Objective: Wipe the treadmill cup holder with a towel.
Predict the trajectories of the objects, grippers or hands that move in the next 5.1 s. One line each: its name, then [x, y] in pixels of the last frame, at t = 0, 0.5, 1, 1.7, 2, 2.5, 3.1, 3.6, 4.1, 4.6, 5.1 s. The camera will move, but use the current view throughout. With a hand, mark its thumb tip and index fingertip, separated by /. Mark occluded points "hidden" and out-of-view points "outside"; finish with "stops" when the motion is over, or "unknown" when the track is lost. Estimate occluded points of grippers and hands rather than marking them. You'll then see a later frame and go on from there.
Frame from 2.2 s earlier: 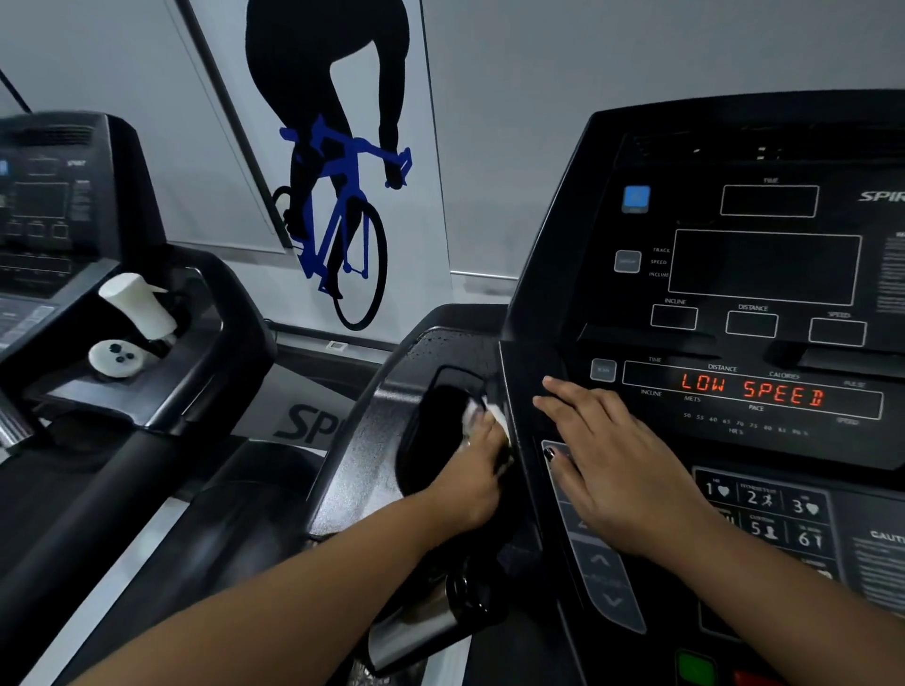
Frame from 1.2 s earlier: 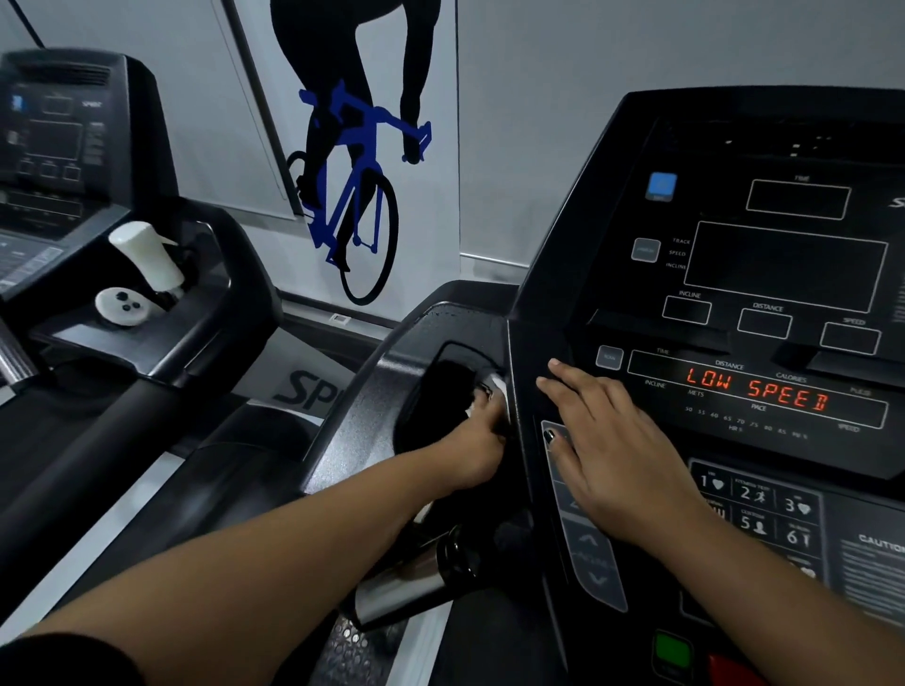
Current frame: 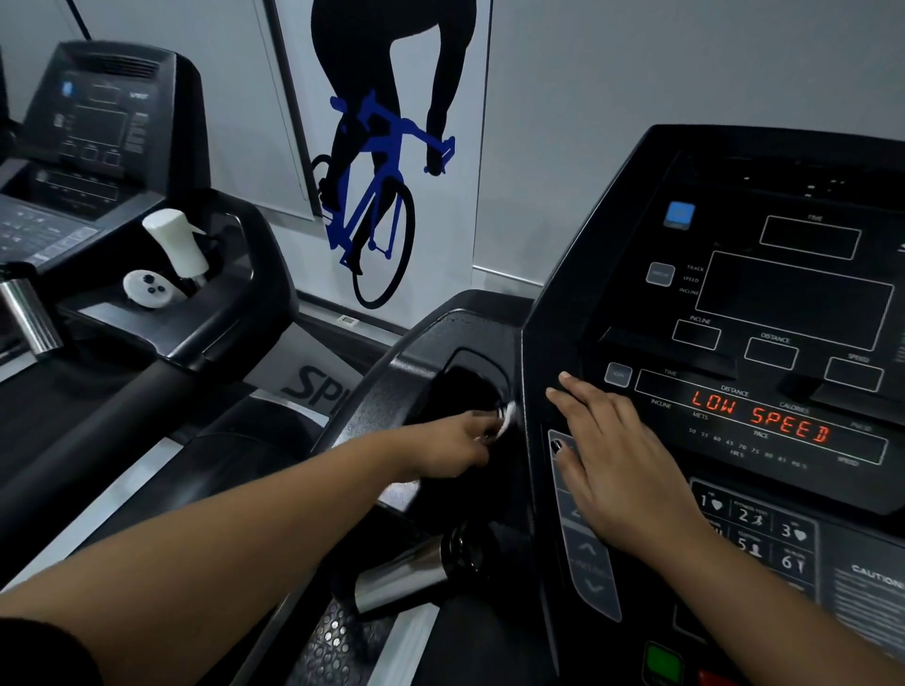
black and white striped towel: [501, 423] [504, 438] [499, 433] [499, 409] [493, 464] [419, 448] [452, 419] [452, 396] [451, 389] [448, 392] [451, 400]
left hand: [484, 459]/[518, 434] [492, 447]/[505, 453] [482, 450]/[493, 459] [517, 400]/[530, 431] [497, 466]/[477, 459] [407, 446]/[409, 441] [431, 451]/[424, 445] [442, 441]/[453, 424] [432, 447]/[461, 423] [439, 445]/[451, 432] [440, 450]/[466, 430]

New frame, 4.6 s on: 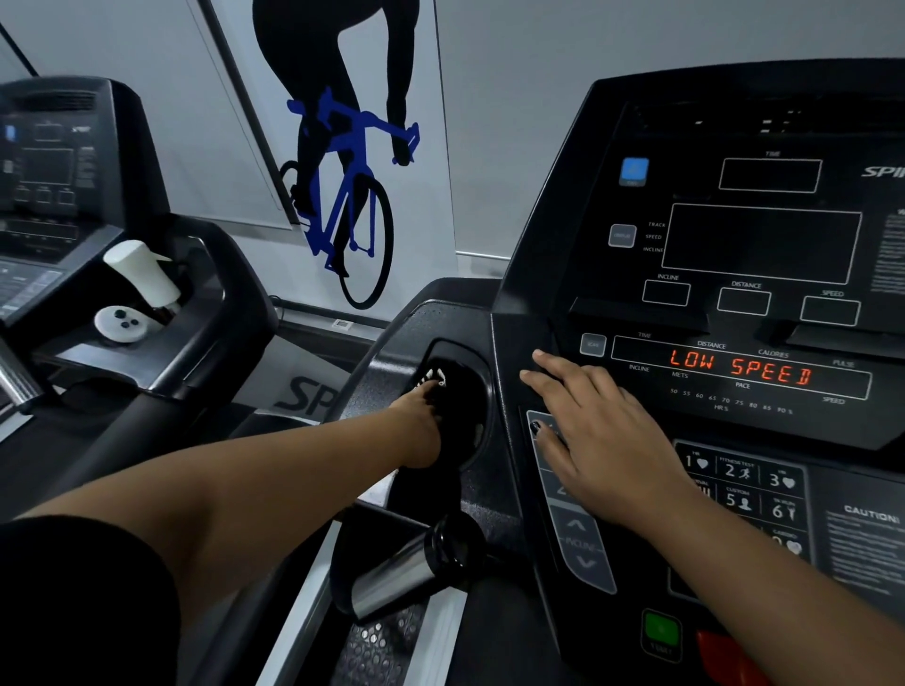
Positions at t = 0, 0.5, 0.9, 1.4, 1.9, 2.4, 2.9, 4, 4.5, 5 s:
black and white striped towel: [431, 385] [437, 392] [441, 408] [474, 409] [456, 448] [439, 440] [457, 409] [404, 319] [426, 311] [405, 311]
left hand: [428, 439]/[441, 425] [431, 444]/[456, 420] [424, 448]/[435, 430] [477, 402]/[502, 397] [467, 472]/[468, 464] [473, 447]/[473, 442] [470, 347]/[486, 380] [423, 333]/[412, 287] [456, 314]/[458, 278] [410, 310]/[408, 294]

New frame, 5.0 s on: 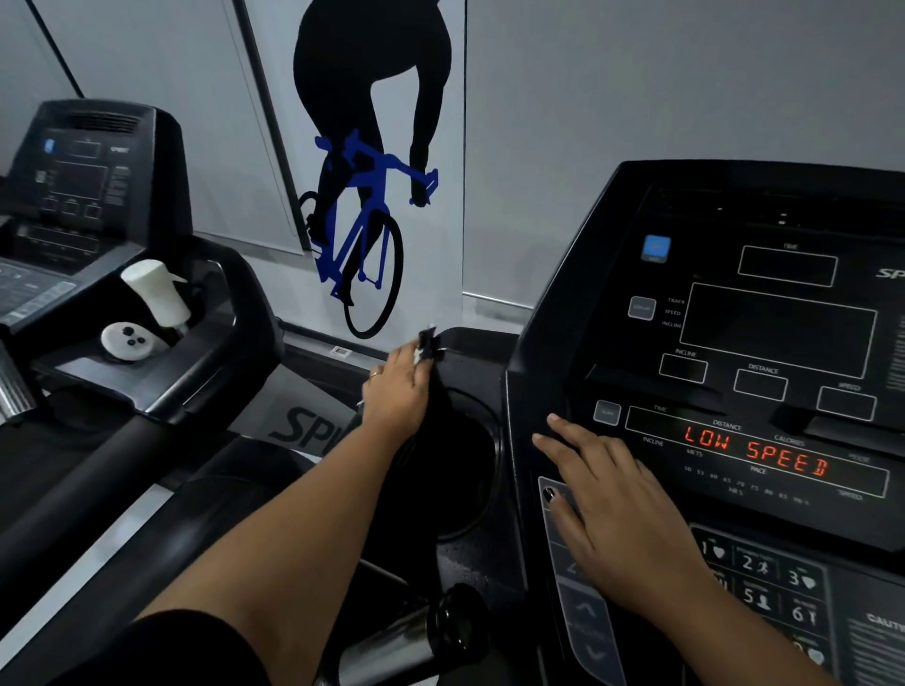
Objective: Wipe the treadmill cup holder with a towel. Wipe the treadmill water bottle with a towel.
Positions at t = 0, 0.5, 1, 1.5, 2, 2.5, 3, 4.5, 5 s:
black and white striped towel: [417, 356] [445, 363] [416, 373] [360, 491] [384, 428] [356, 477] [348, 595] [490, 630] [446, 663]
left hand: [422, 356]/[421, 339] [485, 389]/[490, 339] [431, 399]/[438, 348] [380, 540]/[402, 485] [405, 456]/[413, 411] [381, 509]/[395, 462] [354, 599]/[379, 608] [506, 652]/[502, 626] [445, 673]/[435, 587]
right hand: [553, 494]/[538, 442] [553, 491]/[534, 438] [555, 491]/[535, 438] [557, 501]/[540, 445] [558, 496]/[541, 442] [558, 498]/[542, 441] [557, 515]/[539, 456] [566, 543]/[550, 483] [566, 542]/[550, 483]

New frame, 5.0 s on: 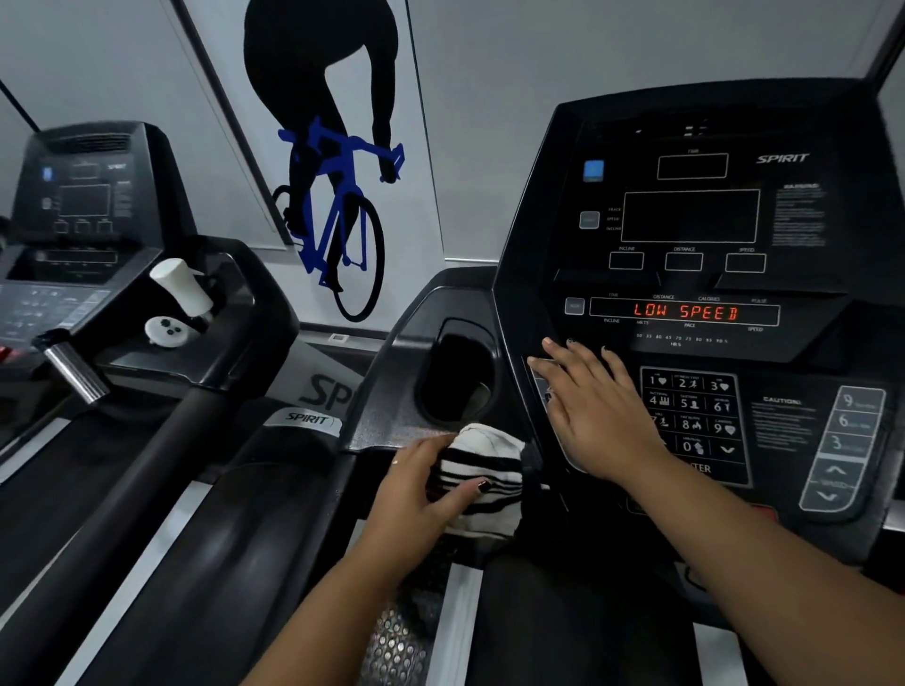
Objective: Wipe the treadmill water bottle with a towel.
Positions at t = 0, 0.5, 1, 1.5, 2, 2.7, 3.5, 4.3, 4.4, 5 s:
black and white striped towel: [481, 478] [499, 448] [470, 487] [494, 465] [480, 486] [466, 482] [489, 459] [501, 447] [500, 456] [455, 487]
left hand: [481, 482]/[465, 436] [515, 437]/[508, 437] [492, 492]/[472, 459] [519, 464]/[503, 403] [517, 473]/[511, 410] [497, 496]/[492, 465] [509, 465]/[493, 429] [543, 451]/[510, 451] [541, 447]/[511, 451] [479, 510]/[466, 440]

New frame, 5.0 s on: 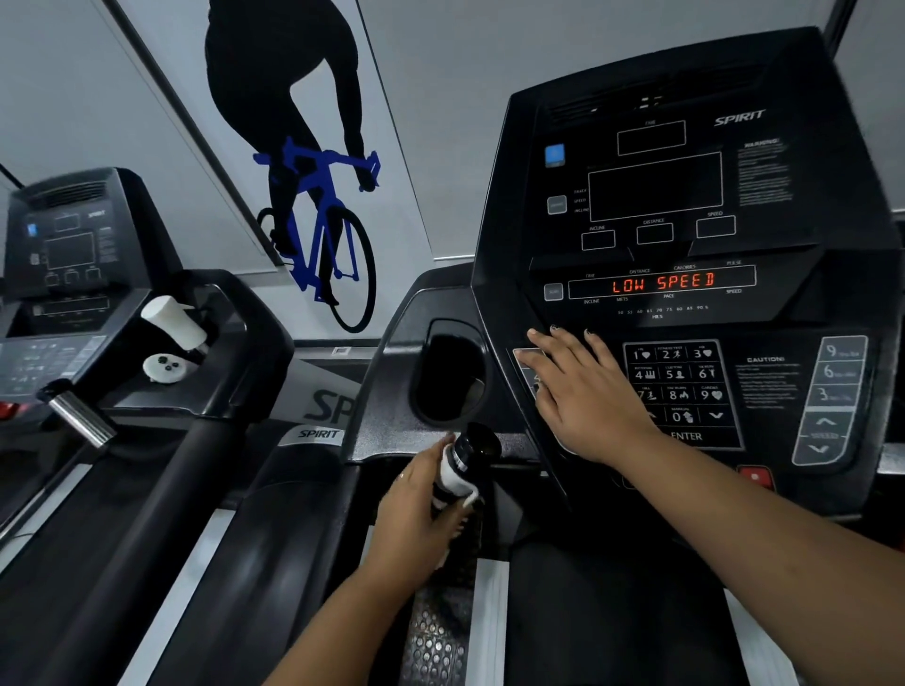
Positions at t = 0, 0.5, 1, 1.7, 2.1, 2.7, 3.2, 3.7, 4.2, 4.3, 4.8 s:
black and white striped towel: [454, 485] [479, 465] [468, 479] [436, 513] [477, 463] [451, 485] [442, 528] [456, 492] [424, 527] [421, 532] [384, 543]
left hand: [480, 505]/[460, 438] [518, 467]/[508, 422] [498, 473]/[501, 424] [463, 507]/[436, 496] [520, 453]/[475, 395] [481, 477]/[445, 450] [436, 536]/[427, 479] [482, 485]/[447, 473] [446, 526]/[424, 499] [430, 546]/[417, 492] [339, 501]/[358, 507]

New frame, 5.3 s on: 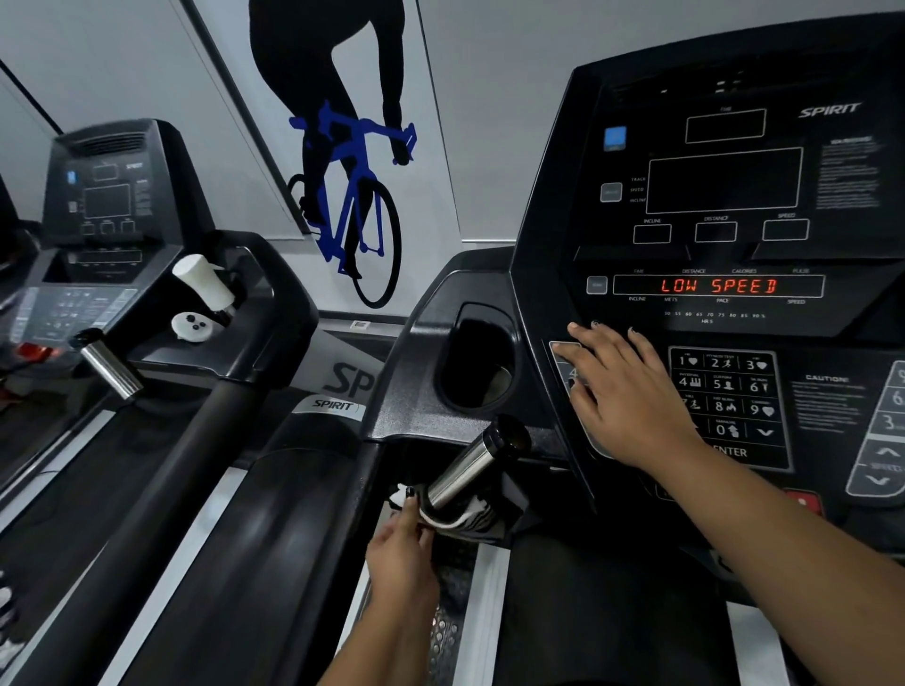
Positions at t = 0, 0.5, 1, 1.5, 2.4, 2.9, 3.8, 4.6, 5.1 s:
black and white striped towel: [445, 513] [449, 520] [435, 516] [436, 511] [436, 506] [420, 493] [433, 506] [434, 505] [409, 491]
left hand: [422, 502]/[428, 504] [406, 477]/[471, 500] [414, 497]/[445, 490] [421, 478]/[440, 481] [429, 475]/[436, 472] [426, 467]/[432, 467] [435, 471]/[446, 474] [431, 474]/[441, 478] [421, 467]/[430, 459]

